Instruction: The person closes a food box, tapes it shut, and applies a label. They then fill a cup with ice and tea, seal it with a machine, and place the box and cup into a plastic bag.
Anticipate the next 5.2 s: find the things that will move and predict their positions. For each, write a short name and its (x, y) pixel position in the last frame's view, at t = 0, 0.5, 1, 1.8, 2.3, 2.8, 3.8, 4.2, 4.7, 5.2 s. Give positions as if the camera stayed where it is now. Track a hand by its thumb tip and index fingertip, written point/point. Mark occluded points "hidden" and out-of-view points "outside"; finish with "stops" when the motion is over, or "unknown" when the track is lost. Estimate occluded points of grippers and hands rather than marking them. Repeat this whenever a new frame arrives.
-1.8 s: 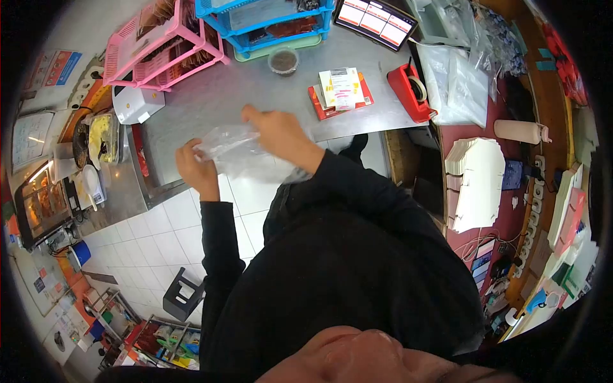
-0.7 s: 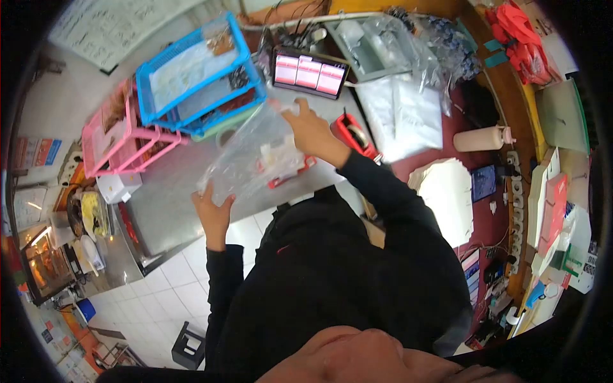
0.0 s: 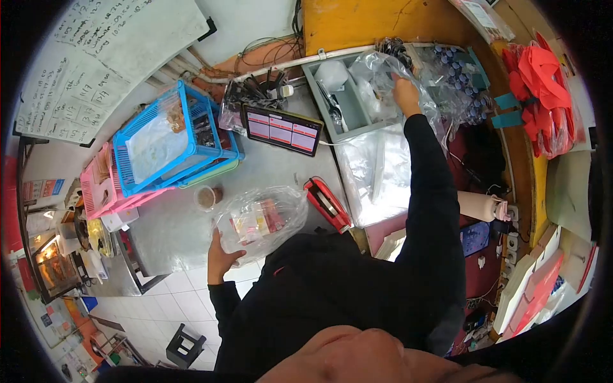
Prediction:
large clear plastic bag: (261, 218) (262, 215) (262, 215) (263, 217) (263, 214) (233, 220) (232, 222) (232, 218) (226, 220) (189, 248)
crumpled clear plastic supply bag: (383, 81) (383, 82) (380, 85) (396, 81) (350, 89) (375, 95) (375, 95) (379, 89) (386, 86) (369, 84)
left hand: (243, 254)/(215, 226) (248, 245)/(219, 220) (247, 244)/(218, 218) (247, 243)/(224, 220) (255, 243)/(222, 212) (244, 260)/(189, 231) (236, 258)/(184, 230) (239, 252)/(184, 224) (227, 254)/(172, 231) (195, 282)/(166, 273)
right hand: (395, 88)/(391, 85) (373, 89)/(377, 88) (380, 87)/(382, 84) (424, 54)/(426, 58) (346, 104)/(327, 93) (247, 227)/(238, 222) (322, 116)/(331, 111) (354, 102)/(352, 102) (370, 101)/(369, 100) (383, 78)/(381, 80)

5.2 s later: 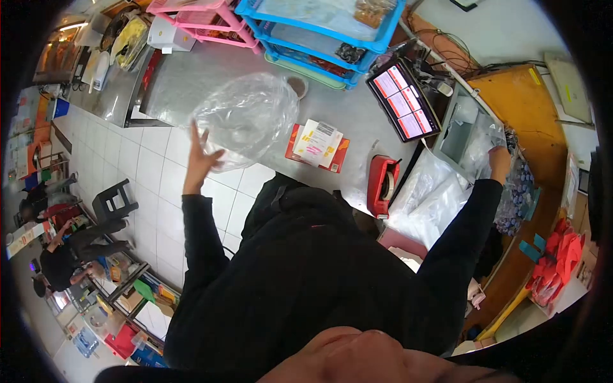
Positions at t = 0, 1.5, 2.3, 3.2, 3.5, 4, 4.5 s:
large clear plastic bag: (246, 117) (299, 156) (317, 154) (309, 156) (303, 156) (304, 149) (323, 140)
red food box: (317, 150) (350, 147) (322, 161) (307, 144) stops
small white labelled box: (317, 143) (317, 143) (317, 143) (353, 109) (355, 110) (297, 147) (316, 140)
crumpled clear plastic supply bag: (484, 144) (487, 157) stops
left hand: (221, 156)/(193, 122) (256, 182)/(247, 130) (252, 165)/(248, 124) (259, 169)/(257, 124) (264, 171)/(260, 126) (259, 174)/(261, 120) (268, 132)/(276, 114)
right hand: (493, 150)/(490, 149) (292, 171)/(340, 133) (312, 174)/(295, 145) (338, 118)/(344, 90) (351, 127)/(357, 88) (304, 168)/(297, 128) (463, 147)/(460, 144)

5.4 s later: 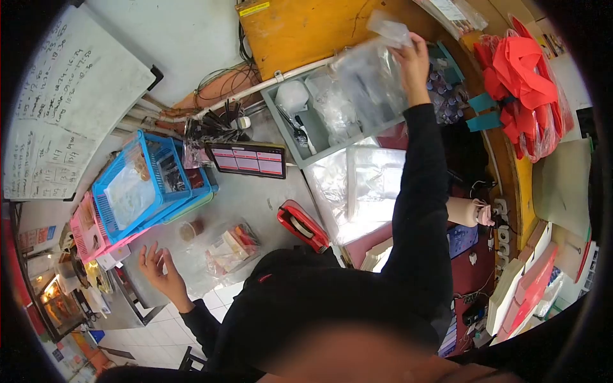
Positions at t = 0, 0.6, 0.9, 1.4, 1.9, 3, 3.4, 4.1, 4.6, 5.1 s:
small clear plastic bag: hidden hidden hidden (403, 92) (402, 92) (403, 93) (400, 86) (411, 82) (286, 163) (182, 268)
crumpled clear plastic supply bag: (369, 77) (358, 74) (355, 80) stops
left hand: (164, 252)/(155, 244) (171, 251)/(157, 242) (175, 245)/(161, 236) (178, 249)/(163, 240) (184, 247)/(169, 237) (188, 251)/(174, 241) (187, 252)/(174, 241) (188, 252)/(175, 243) (234, 242)/(228, 218) (169, 342)/(168, 307)
right hand: (400, 46)/(403, 36) (368, 87)/(380, 74) (395, 102)/(400, 94) (420, 85)/(420, 82) (407, 91)/(405, 83) (405, 107)/(402, 102) (395, 105)/(397, 102) (424, 67)/(427, 68) (314, 131)/(313, 137) (176, 245)/(183, 245)

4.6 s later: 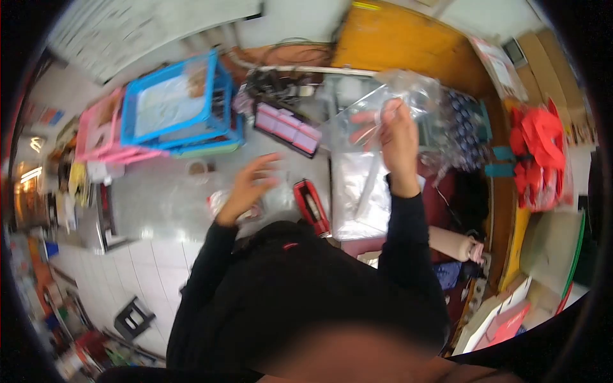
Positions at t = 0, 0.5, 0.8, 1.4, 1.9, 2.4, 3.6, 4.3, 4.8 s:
small clear plastic bag: (362, 123) (205, 184) (163, 236) (156, 287) (155, 274) (154, 285) (165, 254) stops
left hand: (267, 181)/(270, 158) (145, 262)/(164, 222) (154, 255)/(156, 248) (147, 270)/(159, 265) (153, 274)/(149, 267) (151, 279)/(145, 275) (161, 251)/(156, 260) (163, 249)/(164, 247) (155, 252)/(163, 249)
right hand: (397, 107)/(392, 112) (222, 151)/(229, 154) (172, 200)/(176, 199) (153, 288)/(159, 281) (158, 272)/(155, 267) (154, 273)/(155, 270) (165, 245)/(171, 251) (167, 250)/(168, 247) (169, 249)/(167, 248)

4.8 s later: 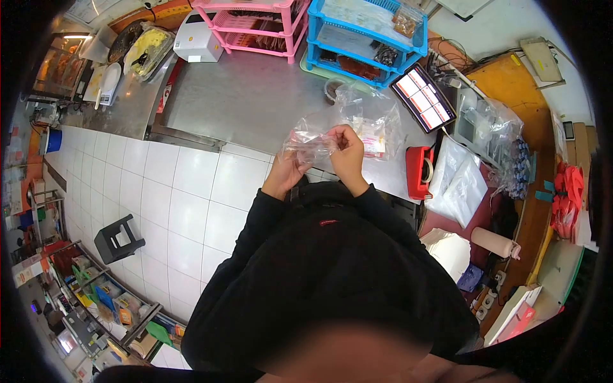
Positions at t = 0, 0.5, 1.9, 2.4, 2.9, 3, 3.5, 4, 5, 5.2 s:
small clear plastic bag: (310, 144) (316, 140) (316, 139) (320, 147) (320, 145) (320, 145) (321, 143) (319, 142) (326, 134) (323, 142)
left hand: (292, 136)/(305, 137) (304, 142)/(314, 137) (294, 135)/(295, 131) (312, 154)/(317, 148) (310, 152)/(315, 147) (313, 153)/(316, 147) (311, 154)/(314, 131) (315, 148)/(298, 104) (301, 129)/(304, 128) (304, 142)/(309, 134)
right hand: (325, 139)/(328, 135) (324, 140)/(326, 136) (331, 145)/(336, 143) (324, 147)/(333, 144) (327, 145)/(335, 140) (326, 145)/(334, 140) (333, 143)/(339, 136) (327, 139)/(334, 138) (349, 133)/(350, 123) (340, 133)/(338, 125)

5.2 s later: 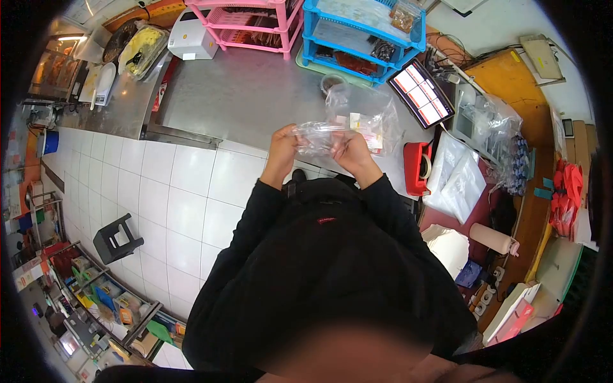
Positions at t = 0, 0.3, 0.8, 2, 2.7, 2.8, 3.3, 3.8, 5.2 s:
sealed plastic cup of tea: (332, 85) (332, 85) (332, 85) (328, 101) (313, 128) (311, 125) (304, 131) (309, 131) (301, 128)
small clear plastic bag: (319, 139) (319, 136) (278, 133) (323, 103) (306, 128) (305, 129) (299, 134) (307, 134) (301, 119)
left hand: (300, 140)/(305, 131) (290, 136)/(296, 120) (279, 150)/(270, 130) (340, 146)/(342, 129) (284, 126)/(288, 121) (289, 131)/(288, 127) (298, 143)/(292, 127) (285, 134)/(286, 134) (298, 109)/(303, 101)
right hand: (337, 130)/(334, 121) (348, 122)/(343, 115) (293, 129)/(287, 116) (339, 116)/(343, 101) (305, 133)/(317, 116) (300, 131)/(311, 111) (303, 143)/(303, 112) (325, 137)/(326, 132) (308, 105)/(302, 97)

